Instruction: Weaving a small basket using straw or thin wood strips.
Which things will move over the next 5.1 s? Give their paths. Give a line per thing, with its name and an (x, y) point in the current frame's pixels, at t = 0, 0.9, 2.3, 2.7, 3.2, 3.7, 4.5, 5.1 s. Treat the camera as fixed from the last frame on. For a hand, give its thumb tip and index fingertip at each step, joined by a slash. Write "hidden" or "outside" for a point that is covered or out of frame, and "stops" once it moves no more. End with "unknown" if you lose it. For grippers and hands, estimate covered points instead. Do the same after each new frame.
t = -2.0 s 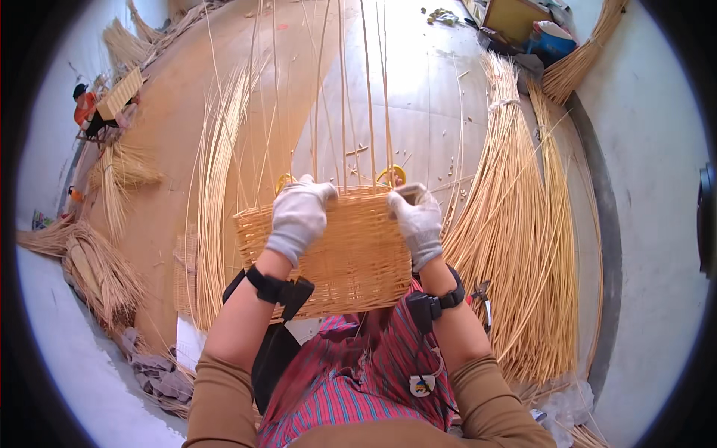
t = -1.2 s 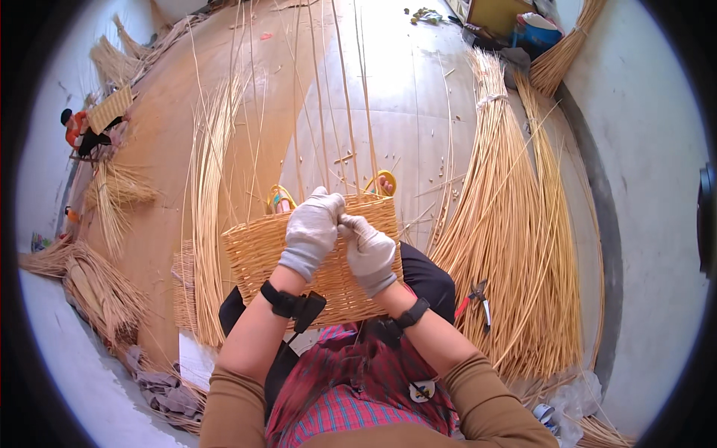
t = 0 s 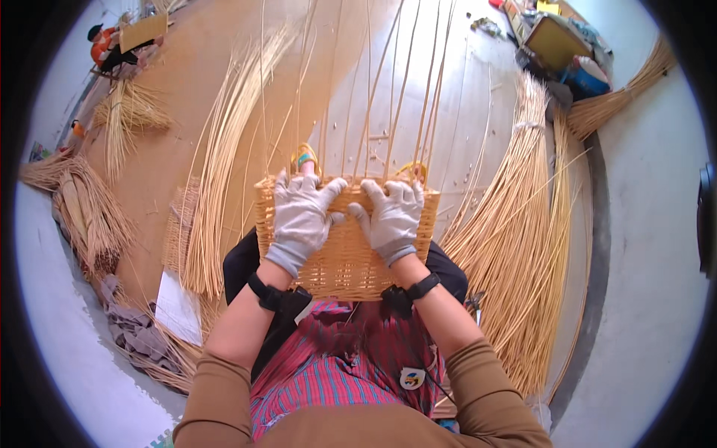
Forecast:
blue tape measure: hidden (410, 353) (385, 339) (377, 330) (343, 335) (346, 326) (305, 325) (309, 320)
red-handled pruning shears: (475, 305) (475, 305) (469, 301) (470, 301) (488, 314) (447, 311) (490, 295) (408, 258)
left hand: (338, 216)/(338, 180) (370, 303)/(375, 259) (387, 305)/(396, 314) (381, 301)/(386, 296) (349, 302)/(359, 312) (341, 296)/(351, 302) (297, 292)/(311, 301) (300, 293)/(307, 298)
right hand: (351, 207)/(367, 182) (398, 366)/(408, 338) (464, 311)/(482, 299) (469, 316)/(480, 307) (490, 321)/(484, 325) (461, 320)/(459, 312) (470, 305)/(478, 290) (385, 266)/(385, 260)

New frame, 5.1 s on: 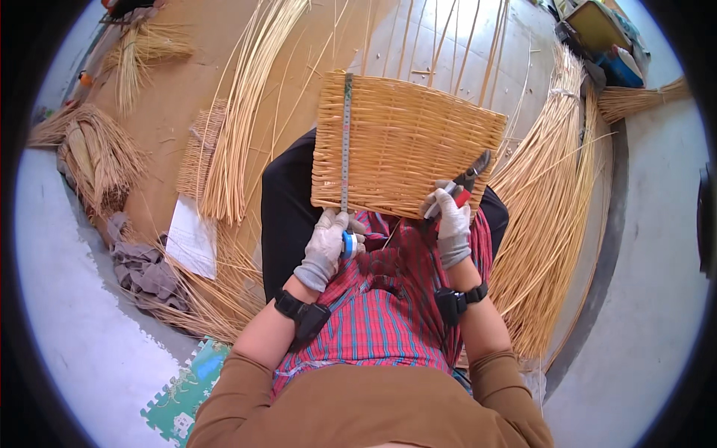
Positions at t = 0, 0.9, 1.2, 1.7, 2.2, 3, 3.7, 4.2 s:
woven straw basket: (403, 146) (411, 149) (407, 148) (412, 155) (428, 158) (436, 152) (410, 159) (400, 161)
blue tape measure: (348, 243) hidden hidden hidden hidden hidden hidden (348, 153)
red-handled pruning shears: (466, 183) (419, 188) (400, 163) (401, 185) (408, 219) (394, 154) (448, 188) (469, 193)
left hand: (342, 212)/(349, 218) (360, 165)/(347, 108) (364, 168)/(346, 117) (356, 165)/(333, 126) (411, 142)/(419, 132) (379, 163)/(382, 159) (383, 126)/(404, 113) (383, 127)/(387, 105)
right hand: (439, 190)/(437, 184) (412, 213)/(439, 182) (408, 188)/(431, 154) (406, 210)/(426, 193) (408, 240)/(425, 229) (395, 178)/(422, 158) (431, 193)/(441, 189) (452, 193)/(462, 179)

